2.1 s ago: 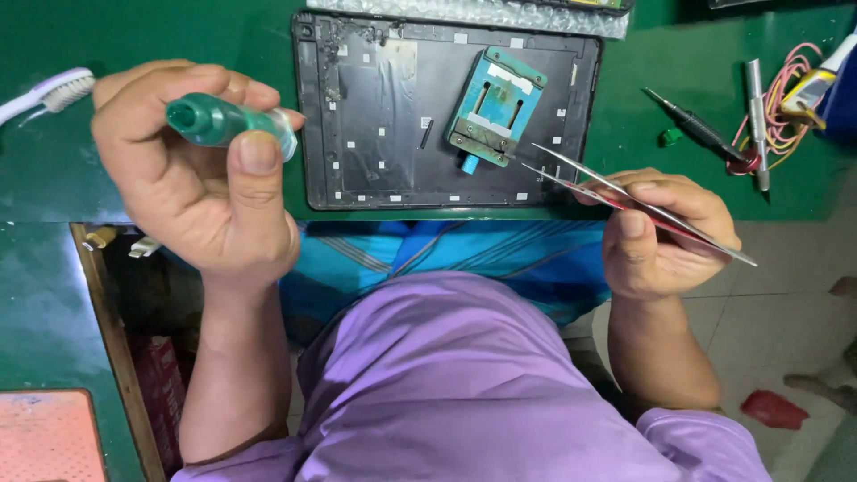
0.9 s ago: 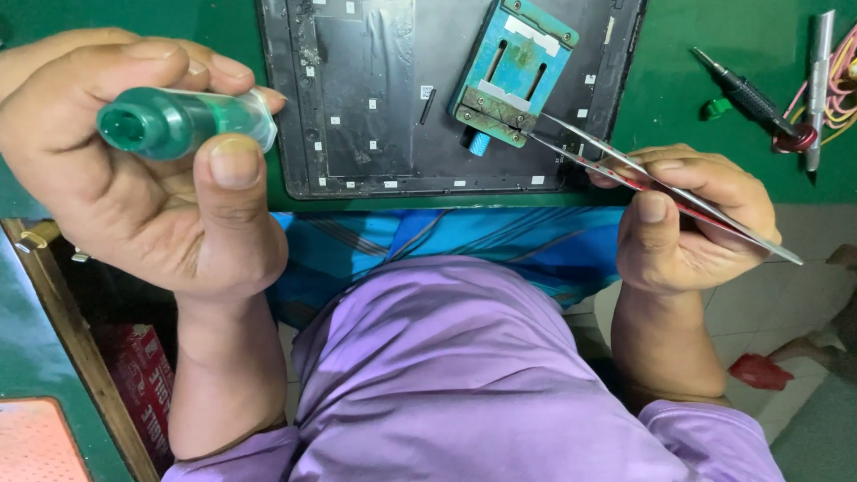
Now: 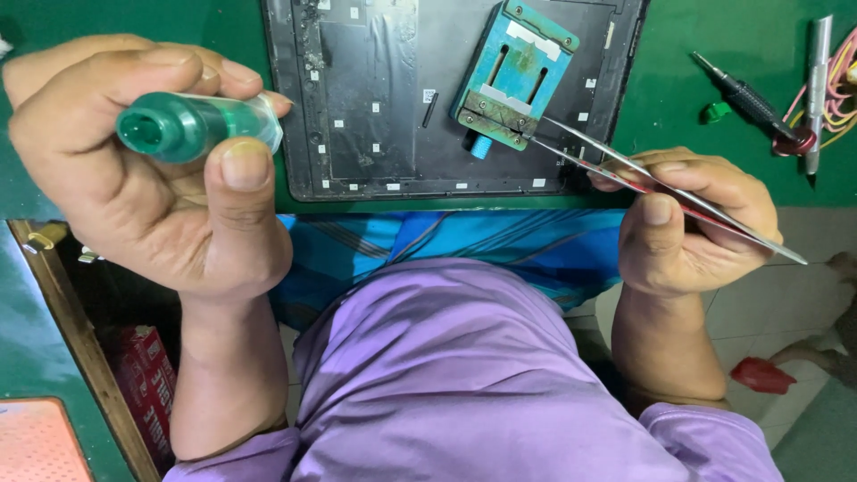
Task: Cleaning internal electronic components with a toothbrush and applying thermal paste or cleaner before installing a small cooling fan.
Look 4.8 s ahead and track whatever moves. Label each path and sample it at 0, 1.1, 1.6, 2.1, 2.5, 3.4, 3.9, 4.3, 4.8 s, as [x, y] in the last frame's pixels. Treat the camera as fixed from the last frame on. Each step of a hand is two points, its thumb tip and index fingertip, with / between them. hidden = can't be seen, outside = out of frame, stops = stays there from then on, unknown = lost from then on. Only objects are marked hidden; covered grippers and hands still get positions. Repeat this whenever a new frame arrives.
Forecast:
green solder mask syringe: [198, 127] [207, 128] [213, 127] [213, 128] [216, 129] [219, 132] [228, 131] stops
metal tweezers with red grip: [669, 195] [677, 194] [672, 195] [694, 194] [678, 197] [675, 199] [692, 196] [667, 199] [682, 198]
left hand: [229, 142]/[164, 61] [236, 144]/[173, 64] [243, 146]/[183, 67] [243, 144]/[180, 69] [244, 146]/[181, 74] [252, 152]/[192, 80] [260, 147]/[198, 80] [255, 152]/[195, 84] [260, 156]/[198, 81]
right hand: [659, 201]/[662, 170] [663, 196]/[669, 165] [656, 198]/[658, 166] [689, 203]/[700, 171] [664, 202]/[668, 170] [660, 202]/[666, 170] [679, 203]/[688, 170] [644, 201]/[655, 175] [667, 204]/[675, 172]

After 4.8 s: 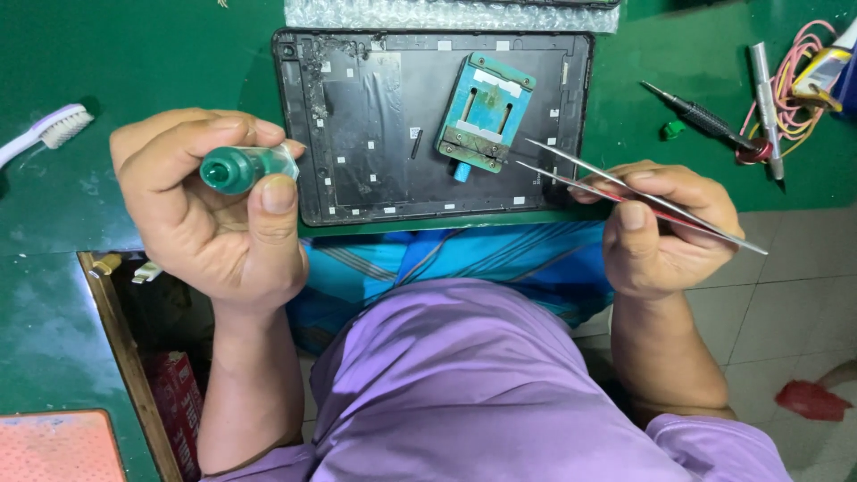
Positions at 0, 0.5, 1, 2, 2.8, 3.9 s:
green solder mask syringe: [248, 167] [252, 168] [256, 179] [768, 60] [742, 92] [742, 92]
metal tweezers with red grip: [643, 202] [667, 206] [793, 248] outside outside [812, 156]
left hand: [271, 179]/[226, 129] [270, 179]/[230, 136] [270, 181]/[227, 149] [777, 88]/[799, 29] [376, 342]/[413, 279] outside
right hand: [629, 207]/[635, 180] [660, 216]/[673, 179] [790, 262]/[795, 225] outside outside [836, 160]/[797, 174]

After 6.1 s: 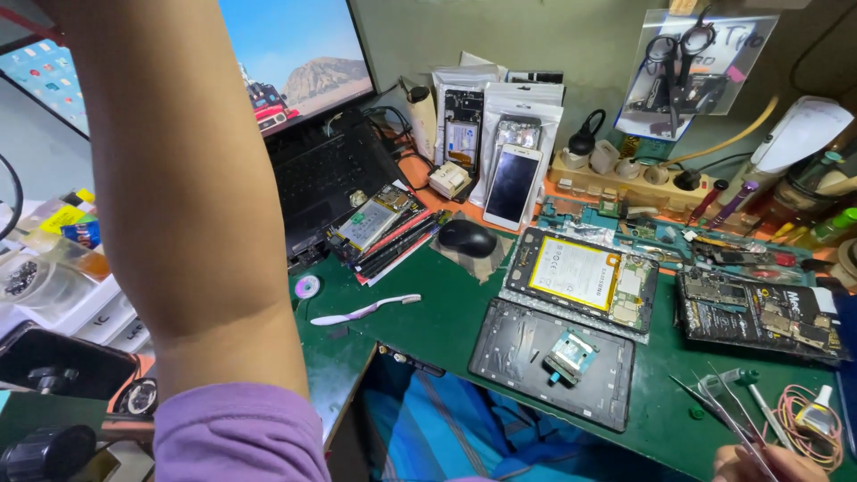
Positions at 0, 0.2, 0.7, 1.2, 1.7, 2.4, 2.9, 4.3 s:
metal tweezers with red grip: hidden [700, 412] [553, 419] [565, 438] [708, 469] [705, 445] [661, 397] [710, 428]
white tissue: hidden hidden [513, 385] [447, 390] [420, 318] [406, 280] [396, 316] [396, 316]
white and purple toothbrush: [364, 311] [364, 311] [364, 311] [364, 311] [358, 314] [318, 331] [350, 308] [350, 308]

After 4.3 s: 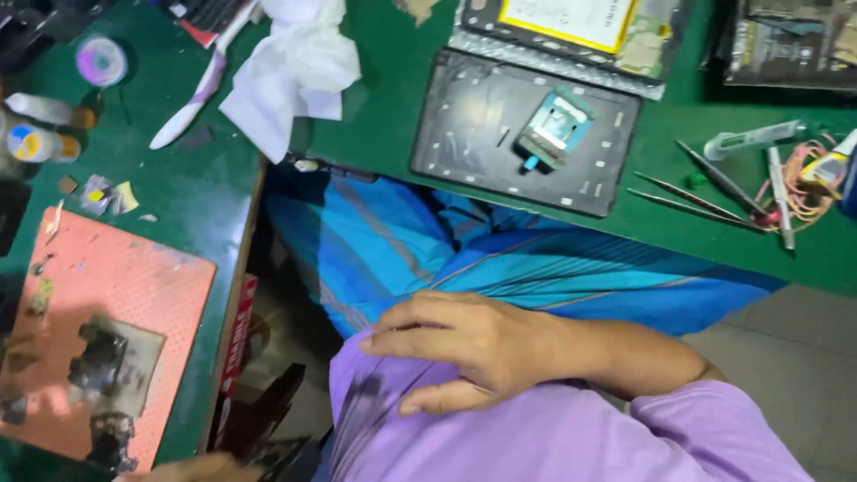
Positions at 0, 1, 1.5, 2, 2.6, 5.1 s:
right hand: [405, 406]/[372, 348] [596, 192]/[618, 126] [597, 193]/[618, 119] [598, 194]/[621, 121] [592, 206]/[630, 136] [607, 192]/[636, 123]

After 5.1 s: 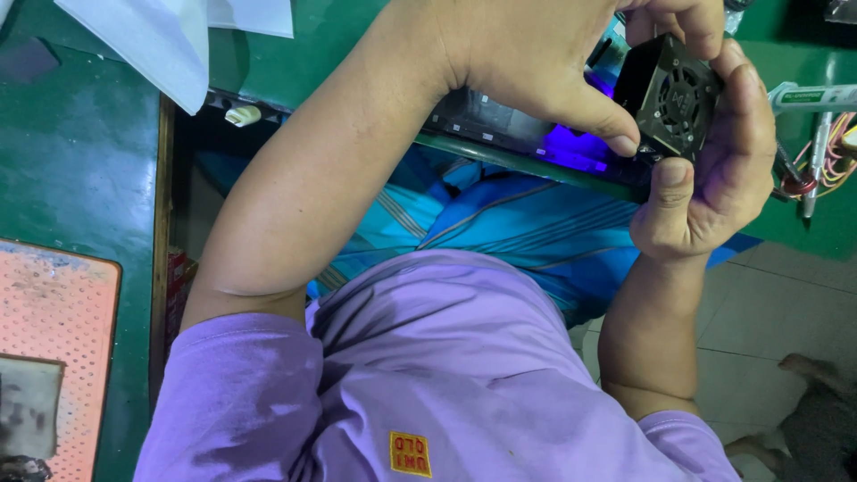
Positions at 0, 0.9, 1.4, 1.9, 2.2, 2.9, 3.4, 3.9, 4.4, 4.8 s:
black UV lamp with cooling fan: [668, 99] [690, 110] [694, 120] [687, 117] [681, 108] [797, 80] [773, 127] [709, 147] [698, 172] [695, 165]
braided multi-head USB cable with blue LED: hidden hidden hidden outside [848, 247] outside [850, 224] [845, 213] [850, 220] outside
left hand: [628, 151]/[684, 47] [638, 173]/[753, 41] [634, 180]/[770, 27] [624, 178]/[767, 16] [623, 171]/outside [729, 145]/outside outside/[791, 70] [734, 209]/[740, 76] [694, 260]/[727, 100] [689, 261]/[713, 98]
right hand: [680, 169]/[748, 77] [650, 209]/[765, 130] outside outside [805, 250]/[807, 244] [845, 283]/[851, 255] [771, 236]/[750, 188] [747, 232]/[759, 203] [739, 206]/[736, 192] [755, 189]/[736, 185]

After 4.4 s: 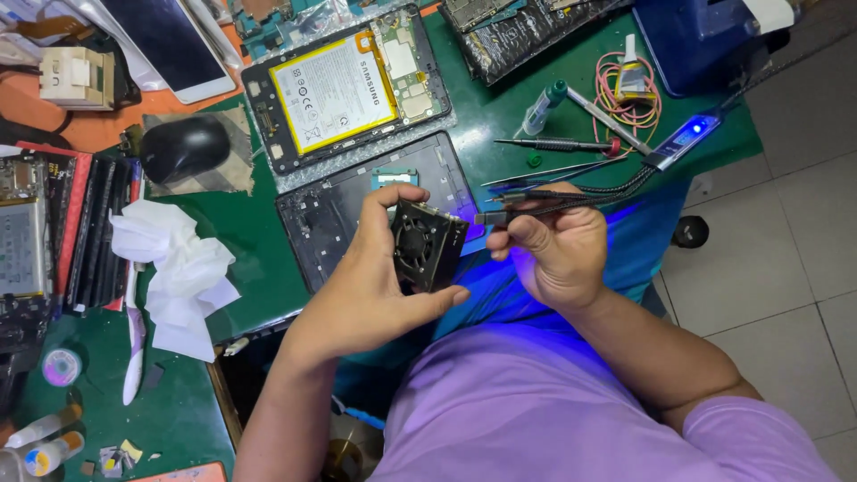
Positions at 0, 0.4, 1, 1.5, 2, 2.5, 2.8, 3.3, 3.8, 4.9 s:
black UV lamp with cooling fan: [427, 246] [424, 243] [419, 250] [399, 231] [390, 218] [416, 212] [419, 204] [430, 191] [429, 196] [422, 201]
braided multi-head USB cable with blue LED: [676, 147] [685, 151] [680, 156] [670, 170] [665, 166] [644, 124] [644, 124] [644, 124] [644, 124] hidden
left hand: [464, 295]/[420, 198] [474, 294]/[408, 205] [470, 300]/[401, 214] [425, 289]/[394, 187] [403, 270]/[387, 188] [437, 280]/[404, 183] [439, 249]/[408, 177] [453, 216]/[413, 157] [454, 227]/[414, 160] [443, 220]/[411, 170]
right hand: [517, 224]/[525, 210] [510, 212]/[511, 211] [483, 215]/[487, 215] [452, 233]/[450, 198] [442, 217]/[442, 199] [440, 269]/[443, 182] [441, 239]/[432, 173] [446, 235]/[438, 167] [444, 241]/[435, 176] [437, 246]/[422, 186]

